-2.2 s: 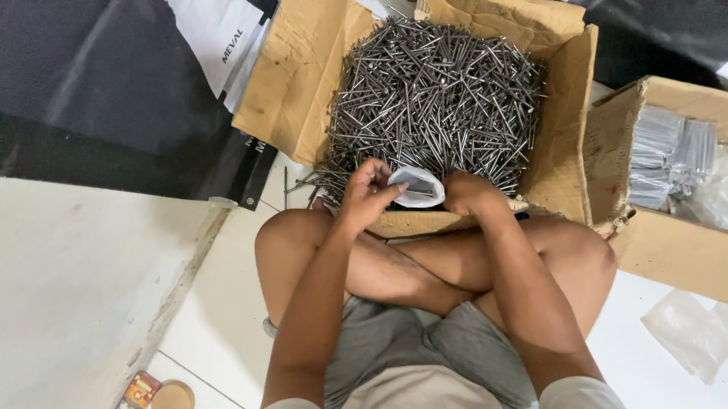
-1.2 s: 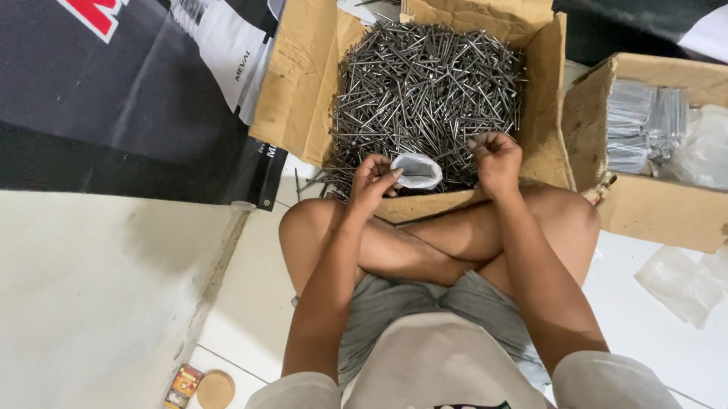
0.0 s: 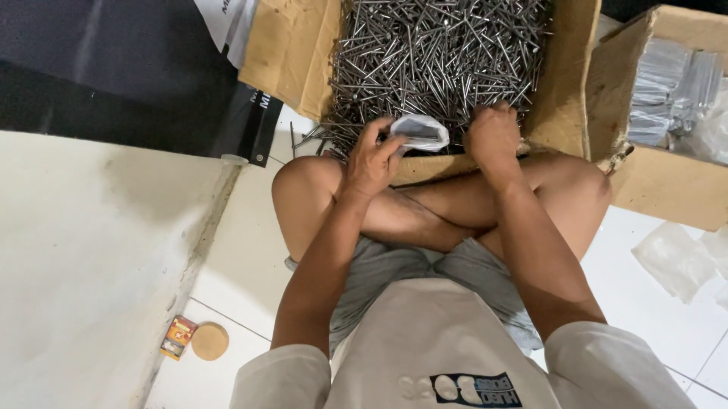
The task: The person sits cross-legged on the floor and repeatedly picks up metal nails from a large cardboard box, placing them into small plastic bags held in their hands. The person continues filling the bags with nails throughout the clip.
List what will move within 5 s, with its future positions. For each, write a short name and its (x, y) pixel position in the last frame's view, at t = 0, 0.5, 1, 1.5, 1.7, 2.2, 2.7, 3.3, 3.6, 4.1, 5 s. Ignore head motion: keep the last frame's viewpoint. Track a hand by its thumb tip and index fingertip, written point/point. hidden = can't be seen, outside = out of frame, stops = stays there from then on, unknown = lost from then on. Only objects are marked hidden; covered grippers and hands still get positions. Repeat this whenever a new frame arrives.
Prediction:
steel nail: hidden (439, 131) (415, 141) (429, 134) hidden hidden hidden hidden hidden hidden hidden
left hand: (404, 145)/(405, 141) (414, 152)/(407, 132) (406, 147)/(406, 146) (414, 156)/(399, 127) (413, 157)/(401, 122) (412, 154)/(411, 148) (406, 167)/(394, 122) (422, 173)/(400, 119) (423, 173)/(398, 117) (420, 172)/(401, 121) (411, 159)/(396, 119)
right hand: (480, 120)/(482, 120) (464, 137)/(460, 132) (430, 142)/(428, 140) (448, 132)/(443, 125) (454, 126)/(458, 110) (438, 129)/(438, 120) (453, 124)/(446, 111) (445, 148)/(438, 140) (448, 151)/(445, 144) (450, 143)/(448, 131) (450, 123)/(444, 119)

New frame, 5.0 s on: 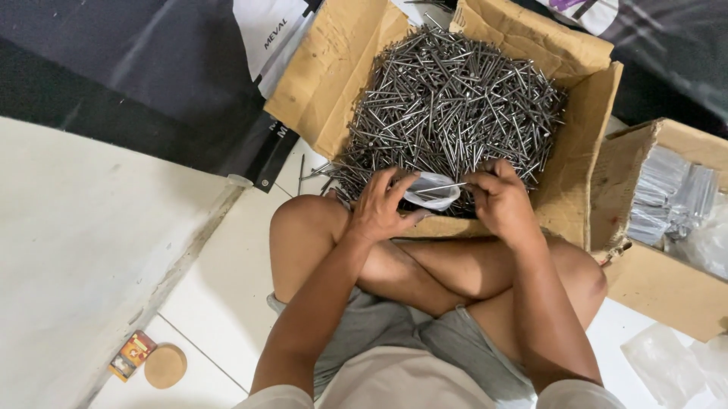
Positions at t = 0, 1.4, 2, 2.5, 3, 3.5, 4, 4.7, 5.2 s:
steel nail: hidden hidden hidden hidden hidden (465, 163) (445, 185) (429, 194) hidden
left hand: (425, 212)/(418, 173) (425, 211)/(414, 184) (428, 213)/(411, 179) (427, 213)/(411, 179) (425, 211)/(416, 180) (423, 207)/(418, 181) (422, 207)/(413, 185) (422, 209)/(416, 192) (422, 207)/(412, 195)
right hand: (468, 185)/(463, 181) (453, 199)/(443, 177) (458, 204)/(455, 202) (456, 198)/(461, 199) (483, 180)/(486, 181) (490, 168)/(493, 161) (472, 188)/(471, 179) (439, 196)/(439, 185) (459, 178)/(459, 170)

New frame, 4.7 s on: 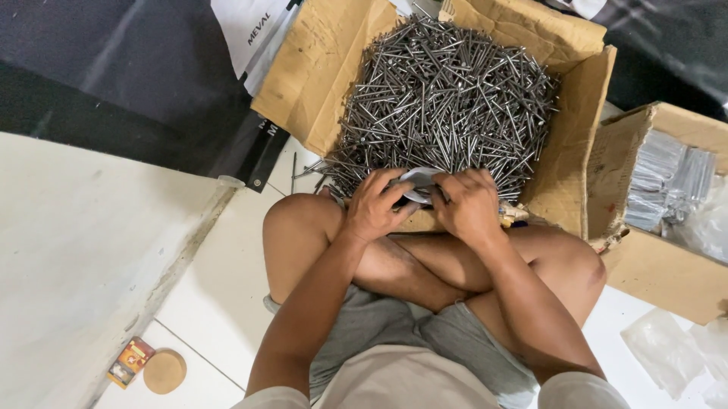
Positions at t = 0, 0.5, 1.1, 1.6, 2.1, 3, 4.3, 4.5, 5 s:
left hand: (418, 204)/(412, 186) (418, 202)/(407, 190) (420, 204)/(411, 170) (419, 207)/(407, 170) (417, 211)/(406, 172) (417, 204)/(407, 169) (419, 207)/(407, 170) (420, 208)/(409, 171) (424, 209)/(414, 168)
right hand: (434, 190)/(434, 179) (454, 171)/(454, 163) (445, 192)/(438, 178) (452, 196)/(449, 192) (452, 192)/(453, 191) (487, 173)/(488, 170) (461, 173)/(458, 165) (462, 175)/(459, 161) (445, 189)/(445, 173)

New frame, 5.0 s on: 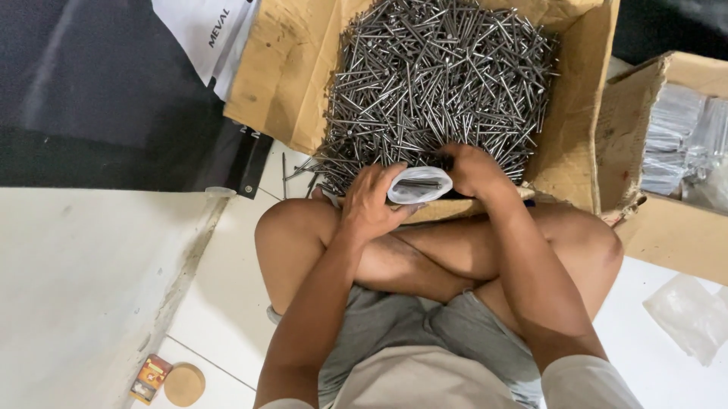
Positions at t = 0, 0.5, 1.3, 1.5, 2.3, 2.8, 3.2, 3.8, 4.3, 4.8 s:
small clear plastic bag: (419, 186) (418, 187) (418, 185) (419, 180) (422, 168) (424, 165) (423, 162) (417, 165) (417, 168) (425, 168)
left hand: (419, 205)/(404, 164) (416, 207)/(401, 167) (419, 210)/(397, 163) (416, 209)/(399, 160) (409, 153)/(409, 157) (409, 161)/(406, 162) (407, 155)/(405, 154) (406, 154)/(405, 157) (409, 158)/(407, 159) (410, 171)/(409, 164)
right hand: (442, 178)/(440, 160) (445, 188)/(442, 180) (453, 165)/(447, 144) (451, 170)/(439, 149) (436, 167)/(441, 141) (450, 164)/(443, 155) (455, 135)/(470, 98) (427, 158)/(425, 146) (432, 169)/(422, 156) (437, 163)/(435, 155)

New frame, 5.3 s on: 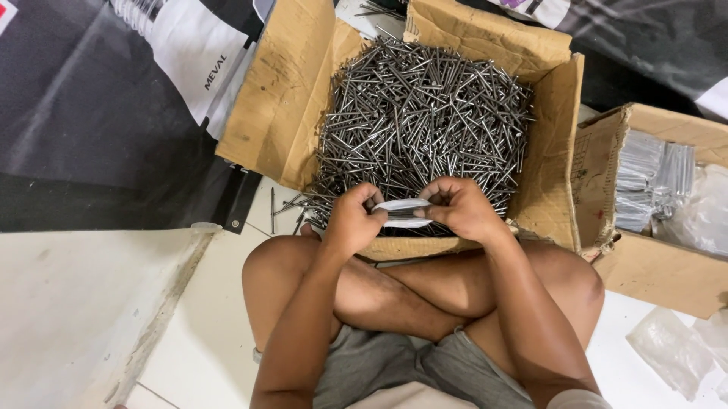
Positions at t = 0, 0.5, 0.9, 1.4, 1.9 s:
right hand: (420, 218)/(418, 203) (416, 213)/(416, 197) (419, 211)/(419, 195) (421, 214)/(418, 197) (428, 187)/(428, 173)

